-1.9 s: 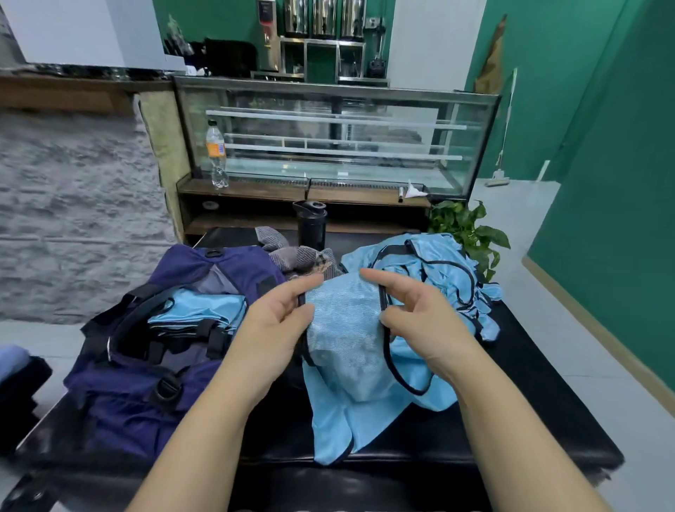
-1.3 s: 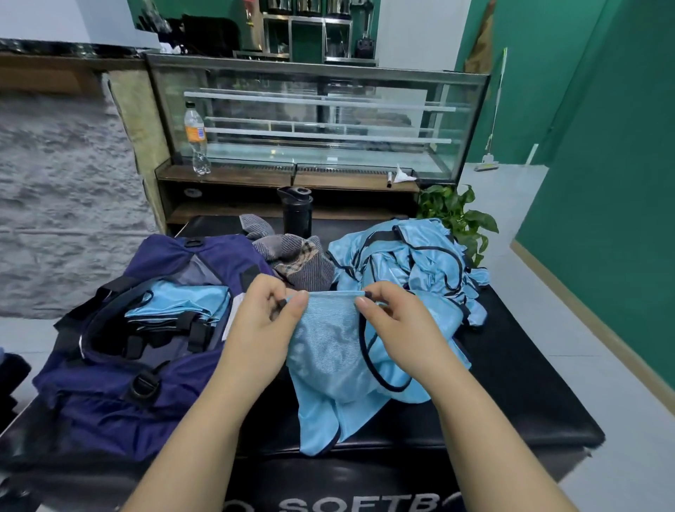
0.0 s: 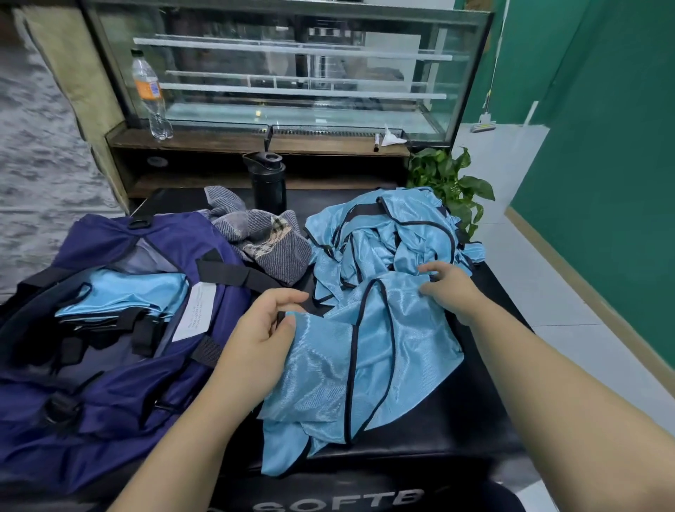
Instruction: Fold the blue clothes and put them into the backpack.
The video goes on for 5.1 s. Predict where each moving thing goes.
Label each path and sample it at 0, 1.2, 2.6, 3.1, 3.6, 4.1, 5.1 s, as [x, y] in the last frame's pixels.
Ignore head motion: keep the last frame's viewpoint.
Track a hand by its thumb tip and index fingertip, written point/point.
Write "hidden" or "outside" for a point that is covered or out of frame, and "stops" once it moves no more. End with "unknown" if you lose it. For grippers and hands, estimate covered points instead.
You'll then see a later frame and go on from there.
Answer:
light blue vest with black trim: [353, 361] [339, 381] [322, 386] [322, 416] [321, 424] [322, 423] [335, 390]
left hand: [291, 314]/[311, 297] [320, 299]/[333, 290] [268, 284]/[276, 271] [293, 315]/[306, 271] [329, 332]/[353, 322] [333, 317]/[332, 319] [330, 318]/[318, 332]
right hand: [420, 289]/[418, 272] [382, 330]/[395, 307] [387, 286]/[400, 308] [320, 319]/[331, 310] [333, 331]/[336, 326] [344, 318]/[320, 322] [394, 308]/[371, 313]

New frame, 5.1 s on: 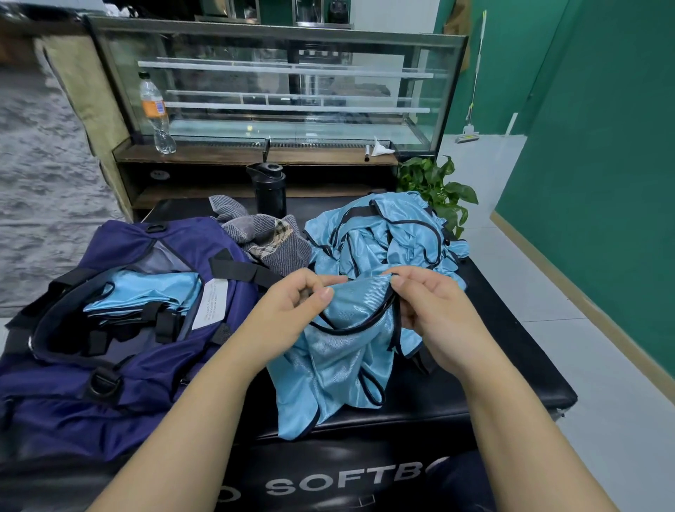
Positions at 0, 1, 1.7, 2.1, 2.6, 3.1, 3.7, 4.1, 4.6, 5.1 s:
light blue vest with black trim: [343, 348] [357, 208] [334, 68] [376, 86] [319, 56] [359, 117] [399, 256] [366, 271] [356, 281] [354, 309]
left hand: [336, 292]/[327, 303] outside outside [387, 56]/[312, 83] outside outside [319, 194]/[323, 173] [304, 242]/[299, 232] [308, 253]/[321, 247] [306, 290]/[317, 273]
right hand: [389, 281]/[370, 284] outside outside outside outside outside outside/[469, 4] [407, 123]/[405, 133] [385, 174]/[384, 181] [380, 217]/[383, 222]

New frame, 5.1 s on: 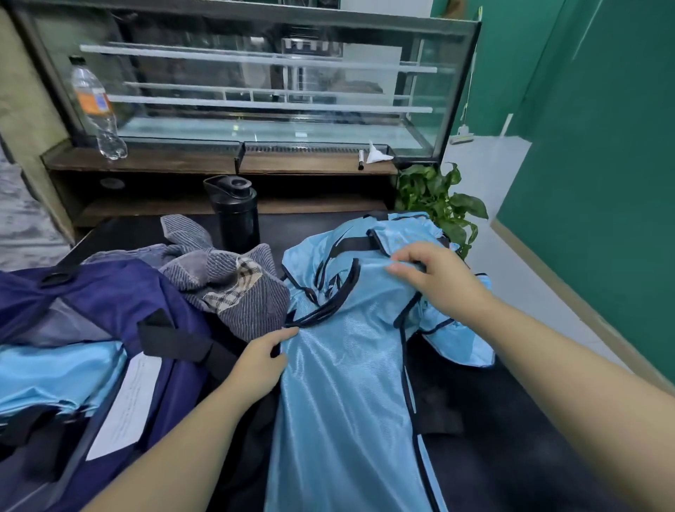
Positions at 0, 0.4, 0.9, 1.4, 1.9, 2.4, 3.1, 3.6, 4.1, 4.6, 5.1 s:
light blue vest with black trim: [348, 396] [349, 426] [351, 422] [353, 423] [372, 423] [379, 458] outside outside outside [374, 478] outside
left hand: [281, 356]/[297, 329] [280, 359]/[296, 329] [282, 356]/[295, 327] [294, 352]/[295, 328] [311, 311]/[301, 319] [315, 323]/[327, 323] outside [334, 418]/[343, 384] [330, 405]/[317, 402] [310, 350]/[299, 362] outside
right hand: [386, 266]/[390, 273] [369, 419]/[352, 403] [392, 358]/[383, 327] [403, 312]/[390, 322] [419, 332]/[435, 340] [451, 355]/[445, 345] outside [423, 455]/[419, 403] [445, 438]/[450, 423] [440, 378]/[440, 358] outside

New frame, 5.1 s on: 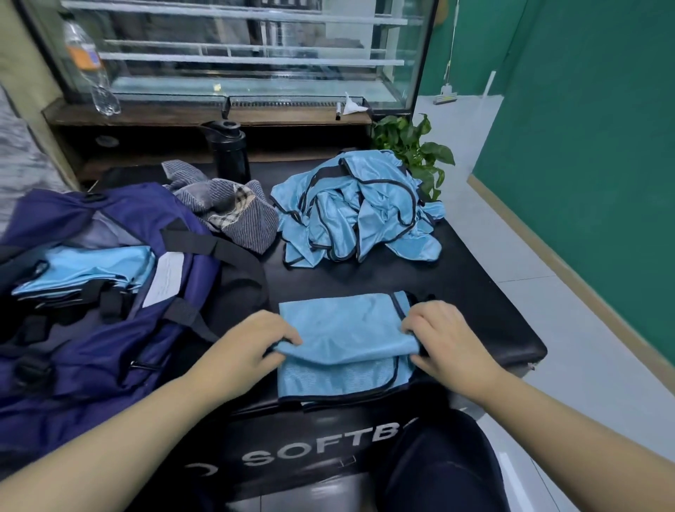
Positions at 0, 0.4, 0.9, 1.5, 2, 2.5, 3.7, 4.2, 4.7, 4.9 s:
light blue vest with black trim: [344, 346] [341, 357] [334, 353] [336, 340] [335, 339] [334, 315] [321, 352] [270, 336] [180, 271] [145, 277]
left hand: [286, 351]/[300, 343] [266, 385]/[295, 394] [299, 313]/[315, 318] [290, 368]/[308, 370] [290, 375]/[316, 351] [303, 358]/[308, 334] [295, 345]/[273, 351] [270, 293]/[264, 279] [173, 284]/[170, 263] [106, 300]/[116, 281]
right hand: [416, 355]/[406, 328] [404, 392]/[404, 374] [382, 384]/[368, 375] [373, 319]/[356, 308] [398, 387]/[366, 356] [376, 318]/[364, 325] [365, 320]/[374, 329] [269, 292]/[246, 237] [188, 231]/[185, 238] [154, 235]/[181, 254]

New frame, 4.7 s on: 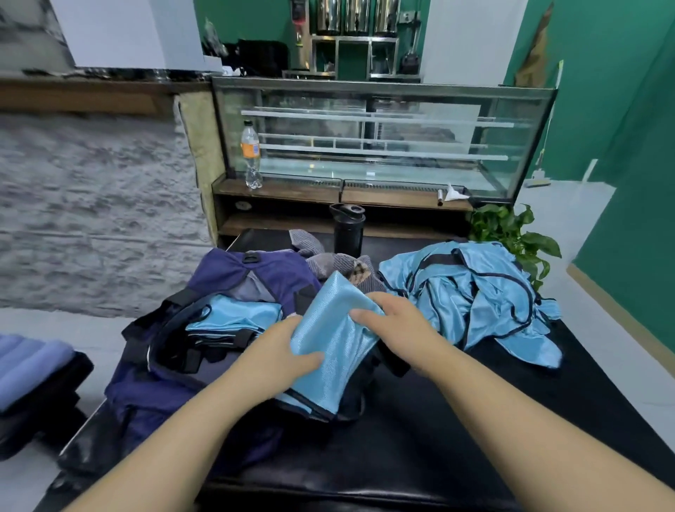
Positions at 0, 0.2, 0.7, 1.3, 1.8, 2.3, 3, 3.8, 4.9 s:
light blue vest with black trim: [332, 343] [298, 341] [246, 321] [239, 308] [237, 312] [241, 317] [233, 313] stops
light blue vest with black trim: hidden hidden hidden hidden hidden hidden hidden [474, 296] [456, 334]
left hand: [331, 356]/[325, 335] [271, 356]/[278, 341] [220, 318]/[210, 309] [206, 289]/[200, 277] [180, 328]/[204, 303] [184, 312]/[190, 295] [307, 326]/[303, 307] [362, 379]/[359, 373] [373, 358]/[372, 347]
right hand: [349, 311]/[346, 317] [317, 309]/[326, 324] [280, 313]/[288, 312] [266, 315]/[258, 312] [230, 338]/[209, 305] [225, 342]/[206, 311] [329, 328]/[330, 299] [476, 296]/[494, 267] [439, 345]/[446, 343]

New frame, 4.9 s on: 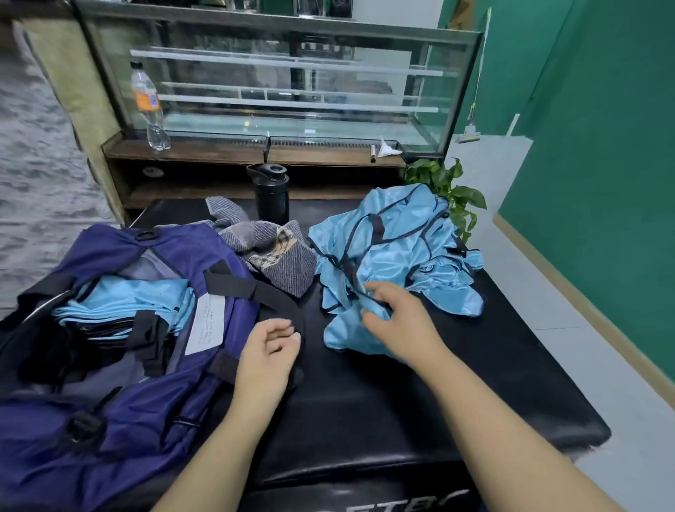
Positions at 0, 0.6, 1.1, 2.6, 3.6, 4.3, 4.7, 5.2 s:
light blue vest with black trim: [378, 301] [369, 393] [355, 381] [340, 443] [313, 442] [330, 434] [351, 399] [365, 408]
left hand: [295, 335]/[292, 325] [323, 365]/[325, 341] [299, 358]/[304, 384] [358, 370]/[335, 350] [277, 327]/[292, 319] [283, 326]/[309, 333] [302, 343]/[342, 330] [328, 337]/[349, 340]
right hand: [363, 313]/[368, 310] [357, 368]/[339, 371] [437, 330]/[435, 339] [324, 304]/[318, 292] [326, 325]/[321, 310] [356, 319]/[357, 328] [436, 344]/[429, 339] [431, 317]/[416, 305]

